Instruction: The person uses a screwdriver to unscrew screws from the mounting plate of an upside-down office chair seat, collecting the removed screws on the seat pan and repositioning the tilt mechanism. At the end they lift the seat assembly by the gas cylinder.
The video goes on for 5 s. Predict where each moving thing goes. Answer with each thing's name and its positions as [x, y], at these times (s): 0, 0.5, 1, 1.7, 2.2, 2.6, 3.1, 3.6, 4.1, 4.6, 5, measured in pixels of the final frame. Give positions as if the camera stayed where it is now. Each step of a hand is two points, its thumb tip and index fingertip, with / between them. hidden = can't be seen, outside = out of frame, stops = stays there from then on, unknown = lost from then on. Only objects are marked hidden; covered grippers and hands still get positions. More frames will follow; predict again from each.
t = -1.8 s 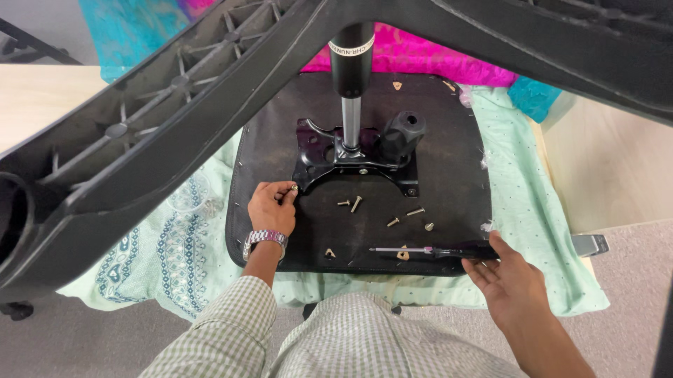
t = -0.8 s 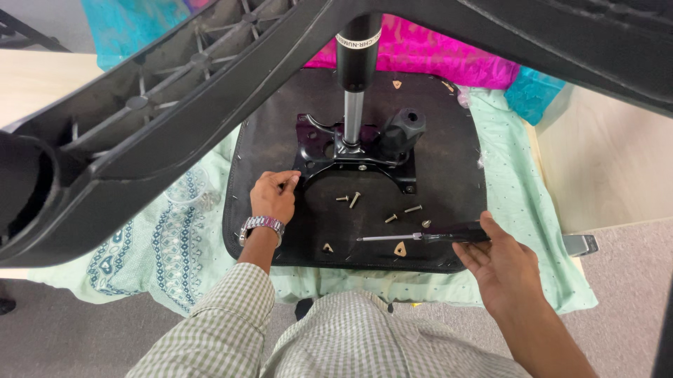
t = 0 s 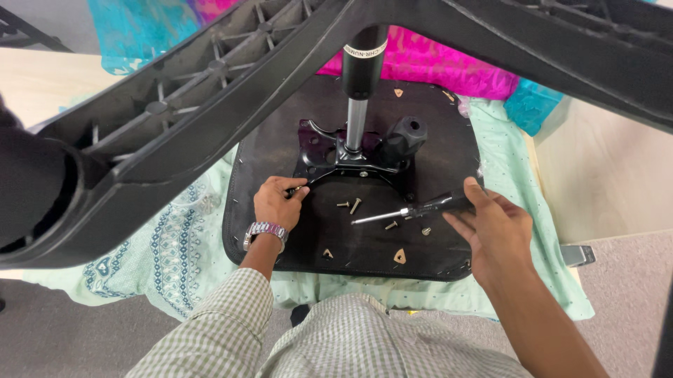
black-handled screwdriver: [412, 211] [390, 184] [342, 155] [337, 151] [319, 157] [319, 157] [319, 156] [322, 155] [301, 153] [297, 151] hidden
right hand: [471, 182]/[466, 190] [446, 156]/[440, 164] [356, 131]/[362, 116] [351, 126]/[362, 110] [325, 140]/[334, 122] [326, 136]/[334, 118] [327, 138]/[334, 120] [331, 135]/[340, 117] [293, 138]/[303, 119] [293, 142]/[298, 120] [293, 146]/[295, 138]

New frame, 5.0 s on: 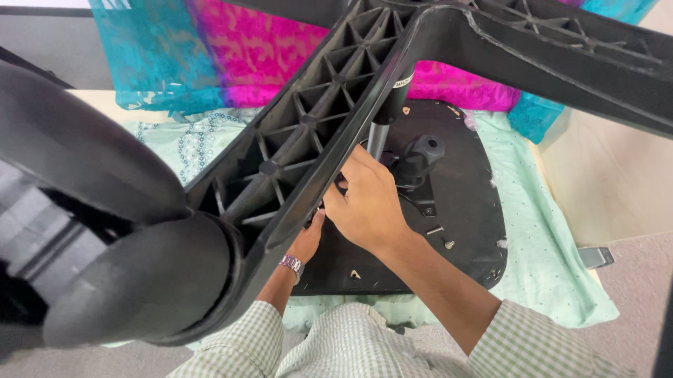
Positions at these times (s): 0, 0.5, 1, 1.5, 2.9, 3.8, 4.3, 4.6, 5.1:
black-handled screwdriver: hidden hidden hidden [321, 185] [399, 234] [403, 238] [435, 232] [427, 234] [422, 241]
left hand: [324, 209]/[323, 200] [330, 212]/[328, 202] [314, 218]/[313, 210] [317, 212]/[311, 204] [316, 215]/[311, 202] [347, 220]/[343, 215] [374, 221]/[366, 206] [387, 229]/[388, 219] [366, 217]/[356, 199]
right hand: [322, 177]/[322, 169] [317, 187]/[320, 179] [319, 180]/[314, 170] [317, 180]/[310, 147] [418, 193]/[427, 200] [416, 209]/[440, 208] [457, 208]/[475, 211] [445, 213]/[463, 213] [438, 201]/[479, 189]

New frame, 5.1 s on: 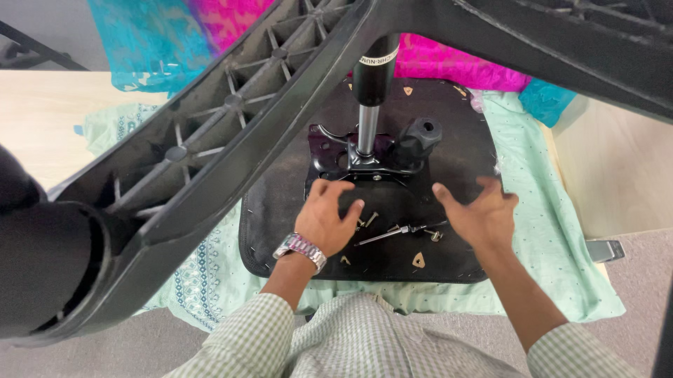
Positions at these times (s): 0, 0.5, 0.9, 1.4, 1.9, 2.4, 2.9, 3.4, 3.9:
chair base with gas cylinder and tilt mechanism: [371, 92] [382, 84] [384, 77] [394, 106] [436, 84] [436, 87] [396, 79] [413, 80] [399, 77]
left hand: [360, 203]/[350, 184] [327, 213]/[301, 183] [326, 224]/[308, 191] [323, 200]/[315, 189] [350, 225]/[331, 192] [329, 205]/[320, 183] [331, 206]/[323, 193] [321, 197]/[321, 198] [356, 215]/[338, 209]
right hand: [436, 189]/[482, 178] [351, 94]/[363, 81] [357, 83]/[366, 82] [375, 84]/[382, 76] [402, 111]/[409, 86] [416, 125]/[407, 90] [385, 117]/[376, 100] [384, 48]/[370, 43] [366, 64]/[380, 71]

